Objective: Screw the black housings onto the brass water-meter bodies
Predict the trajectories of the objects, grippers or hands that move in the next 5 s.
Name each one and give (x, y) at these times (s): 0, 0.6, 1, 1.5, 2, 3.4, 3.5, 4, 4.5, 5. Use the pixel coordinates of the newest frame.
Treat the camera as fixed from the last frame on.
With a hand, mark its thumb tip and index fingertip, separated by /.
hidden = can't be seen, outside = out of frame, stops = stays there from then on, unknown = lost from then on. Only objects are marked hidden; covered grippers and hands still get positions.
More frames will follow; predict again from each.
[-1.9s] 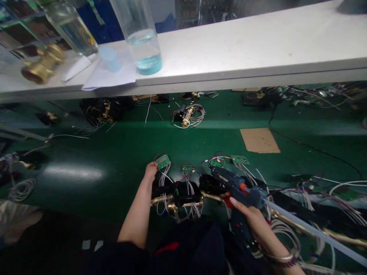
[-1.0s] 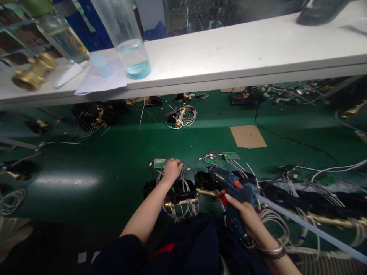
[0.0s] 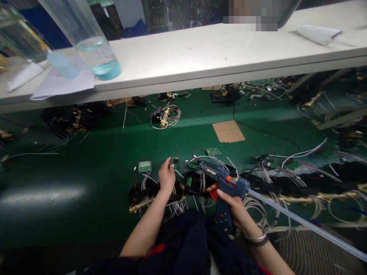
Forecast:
blue hot glue gun: (229, 186) (207, 187) (203, 186) (204, 186) (204, 186) (207, 184) (213, 182) (242, 184) (267, 182) (263, 184)
left hand: (172, 166)/(171, 157) (170, 165)/(169, 158) (171, 164)/(168, 159) (171, 164)/(168, 159) (170, 164)/(168, 159) (169, 161)/(168, 158) (168, 159)/(168, 158) (167, 158)/(164, 158) (189, 151)/(186, 152) (171, 170)/(170, 170)
right hand: (217, 190)/(213, 187) (199, 193)/(198, 195) (195, 192)/(195, 195) (195, 192)/(196, 198) (196, 194)/(196, 194) (200, 190)/(200, 190) (205, 188)/(203, 187) (232, 188)/(226, 186) (255, 185)/(247, 183) (252, 186)/(244, 185)

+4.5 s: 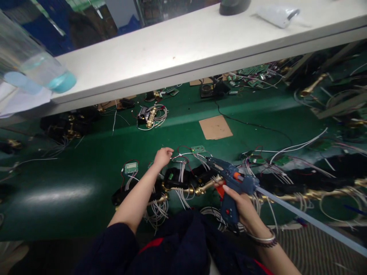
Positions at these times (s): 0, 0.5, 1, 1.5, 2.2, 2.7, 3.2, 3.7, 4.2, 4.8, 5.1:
blue hot glue gun: (236, 183) (234, 184) (234, 187) (228, 185) (238, 185) (231, 183) (226, 183) (211, 185) (211, 186) (210, 186) (215, 187)
green circuit board with display: (180, 159) (180, 159) (180, 159) (180, 159) (180, 159) (180, 159) (178, 153) (174, 155) stops
left hand: (172, 151)/(171, 152) (156, 171)/(156, 170) (161, 169)/(159, 168) (162, 166)/(161, 166) (192, 158)/(189, 156) (177, 155)/(174, 156) (174, 152)/(170, 149) (174, 160)/(167, 153) stops
right hand: (223, 186)/(220, 183) (221, 187)/(218, 184) (220, 188)/(219, 186) (215, 188)/(214, 186) (224, 185)/(222, 184) (218, 185)/(215, 182) (213, 188)/(210, 187) (200, 192)/(198, 191) (199, 191)/(199, 193) (199, 193)/(198, 192) (203, 193)/(201, 191)

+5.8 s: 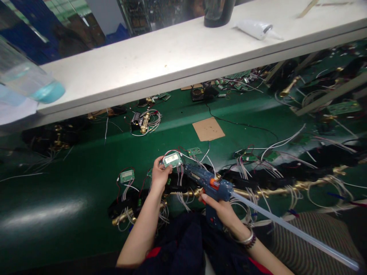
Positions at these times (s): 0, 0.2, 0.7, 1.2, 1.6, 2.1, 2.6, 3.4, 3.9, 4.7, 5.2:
blue hot glue gun: (214, 189) (214, 188) (250, 181) (268, 181) (254, 174) (237, 175) (236, 175) (239, 174) (240, 174) outside hidden
green circuit board with display: (194, 150) (194, 150) (194, 150) (197, 147) (199, 144) (195, 148) (196, 148) (195, 149) (195, 148) (188, 153) (192, 153)
left hand: (172, 165)/(164, 158) (172, 164)/(164, 158) (170, 155)/(166, 151) (205, 148)/(200, 147) (201, 144)/(200, 141) (191, 152)/(191, 145) (192, 152)/(191, 146) (190, 153)/(190, 146) (192, 153)/(190, 146) (188, 148)/(185, 148) (256, 176)/(255, 165)
right hand: (203, 194)/(202, 196) (203, 194)/(201, 194) (236, 183)/(232, 180) (251, 178)/(246, 176) (239, 176)/(234, 173) (226, 178)/(221, 179) (225, 177)/(221, 181) (227, 176)/(223, 179) (228, 176)/(224, 180) outside unknown

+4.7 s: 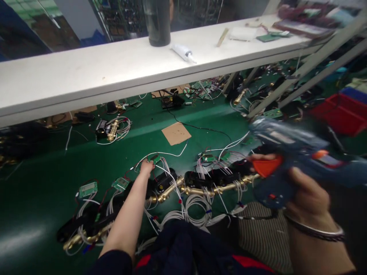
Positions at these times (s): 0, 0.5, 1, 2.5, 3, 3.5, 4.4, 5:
blue hot glue gun: (301, 157) hidden outside (248, 183) (247, 185) (250, 185) stops
left hand: (154, 155)/(152, 155) (209, 177)/(208, 167) (220, 125)/(218, 116) (198, 163)/(192, 167) (199, 164)/(194, 166) (201, 164)/(195, 167) (200, 165)/(194, 168) (190, 162)/(189, 165)

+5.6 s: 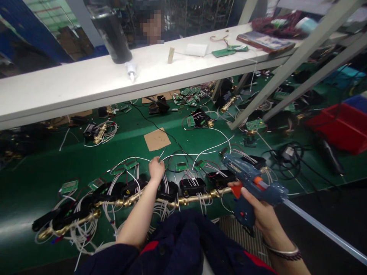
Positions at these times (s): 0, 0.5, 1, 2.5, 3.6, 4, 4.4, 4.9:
blue hot glue gun: (256, 187) (244, 183) (221, 187) (219, 186) (222, 187) (257, 171) outside (313, 128)
left hand: (165, 159)/(163, 159) (184, 165)/(179, 163) (183, 160)/(183, 163) (181, 162)/(181, 164) (180, 163)/(181, 165) (179, 159)/(177, 160) (201, 164)/(199, 166) (197, 157)/(196, 159)
right hand: (240, 188)/(235, 183) (232, 186)/(226, 184) (214, 193)/(211, 195) (212, 194)/(210, 194) (214, 191)/(212, 197) (246, 175)/(238, 173) outside/(363, 96) (293, 137)/(281, 130)

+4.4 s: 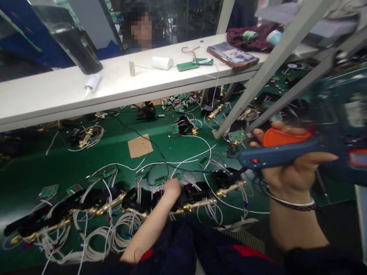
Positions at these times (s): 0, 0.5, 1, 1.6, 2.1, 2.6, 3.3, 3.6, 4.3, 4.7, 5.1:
blue hot glue gun: (338, 141) (270, 153) (223, 188) (223, 188) (222, 189) (225, 186) (221, 187) (279, 180) outside (274, 152) (284, 154)
green circuit board with display: (178, 176) (179, 175) (183, 167) (184, 167) (183, 168) (183, 168) (181, 168) (178, 173) (182, 171) stops
left hand: (179, 175)/(177, 176) (177, 167)/(176, 169) (181, 170)/(178, 170) (183, 170)/(179, 169) (182, 171)/(178, 170) (182, 171)/(179, 170) (178, 171)/(176, 170) (175, 170)/(176, 171) (203, 158)/(202, 159) (205, 161)/(203, 162) (201, 153)/(199, 156)
right hand: (332, 151)/(297, 131) (250, 160)/(242, 150) (218, 197)/(214, 199) (217, 194)/(214, 197) (218, 197)/(213, 198) (219, 192)/(216, 197) (217, 196)/(215, 198) (259, 187)/(245, 173) outside (270, 155)/(255, 160) (275, 156)/(263, 158)

